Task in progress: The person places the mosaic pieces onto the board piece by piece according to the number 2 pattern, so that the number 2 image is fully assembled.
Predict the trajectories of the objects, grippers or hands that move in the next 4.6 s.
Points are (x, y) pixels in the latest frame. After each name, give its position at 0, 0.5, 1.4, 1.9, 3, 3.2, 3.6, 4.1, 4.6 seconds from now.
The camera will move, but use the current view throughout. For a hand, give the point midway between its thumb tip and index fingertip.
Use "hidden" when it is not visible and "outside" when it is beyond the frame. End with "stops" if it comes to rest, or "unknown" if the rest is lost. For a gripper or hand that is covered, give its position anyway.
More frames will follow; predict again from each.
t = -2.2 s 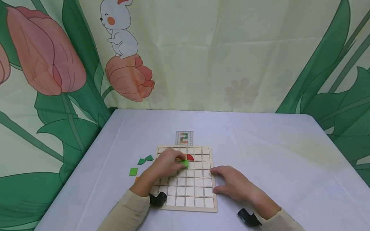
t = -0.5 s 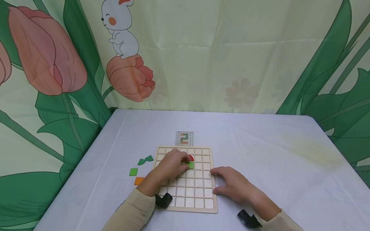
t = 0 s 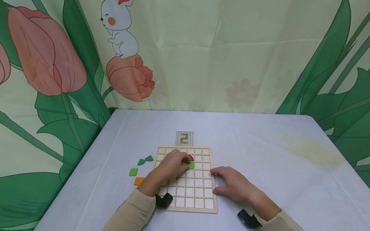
left hand: (192, 166) (190, 166) (168, 164) (151, 163) (142, 164) (143, 164) (144, 164) (144, 164) (148, 166)

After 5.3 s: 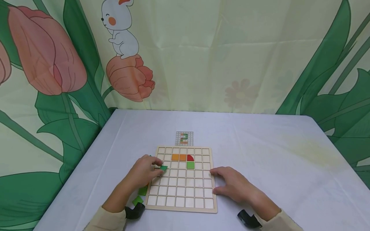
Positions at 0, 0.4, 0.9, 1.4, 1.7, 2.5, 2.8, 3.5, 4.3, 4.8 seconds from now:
dark green quarter-circle tile: (164, 168) (175, 168) (185, 169) (188, 171) stops
left hand: (166, 170) (177, 170) (187, 171) (191, 172) (192, 174) (190, 174) (190, 174) (191, 173) (185, 170) (172, 166)

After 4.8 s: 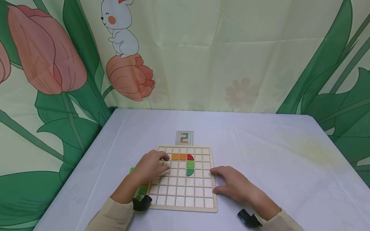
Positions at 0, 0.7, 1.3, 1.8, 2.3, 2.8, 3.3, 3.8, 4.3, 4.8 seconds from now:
light green square tile: (132, 170) (132, 170) (132, 170) (132, 170) (134, 170) (134, 170) (141, 167) (153, 167) (167, 168) (176, 169)
left hand: (172, 165) (150, 164) (140, 169) (137, 171) (136, 172) (136, 171) (143, 168) (157, 169) (170, 170) (180, 171)

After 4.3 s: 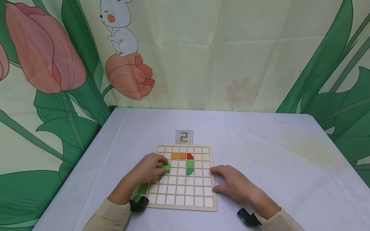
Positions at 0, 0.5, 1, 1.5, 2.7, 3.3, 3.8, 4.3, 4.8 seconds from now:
light green square tile: (166, 167) (176, 168) (180, 171) stops
left hand: (170, 169) (179, 170) (184, 172) (185, 172) (183, 170) (165, 160) (154, 157) stops

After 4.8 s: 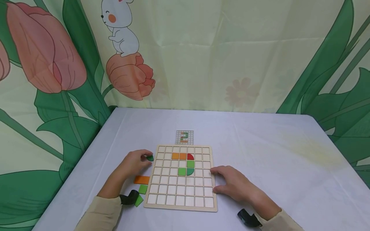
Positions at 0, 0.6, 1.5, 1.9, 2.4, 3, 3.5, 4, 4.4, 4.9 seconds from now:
dark green quarter-circle tile: (150, 158) (150, 160) (150, 160) (151, 158) (157, 161) (166, 165) (170, 168) (173, 170) stops
left hand: (154, 160) (153, 161) (154, 161) (155, 159) (162, 163) (170, 166) (174, 169) (177, 171) stops

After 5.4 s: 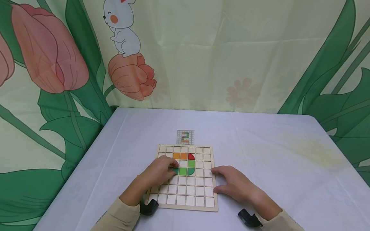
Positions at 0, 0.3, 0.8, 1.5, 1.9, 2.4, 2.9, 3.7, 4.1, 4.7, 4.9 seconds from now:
left hand: (179, 171) (180, 171) (179, 172) (176, 166) (167, 162) (157, 168) (151, 172) (150, 177) stops

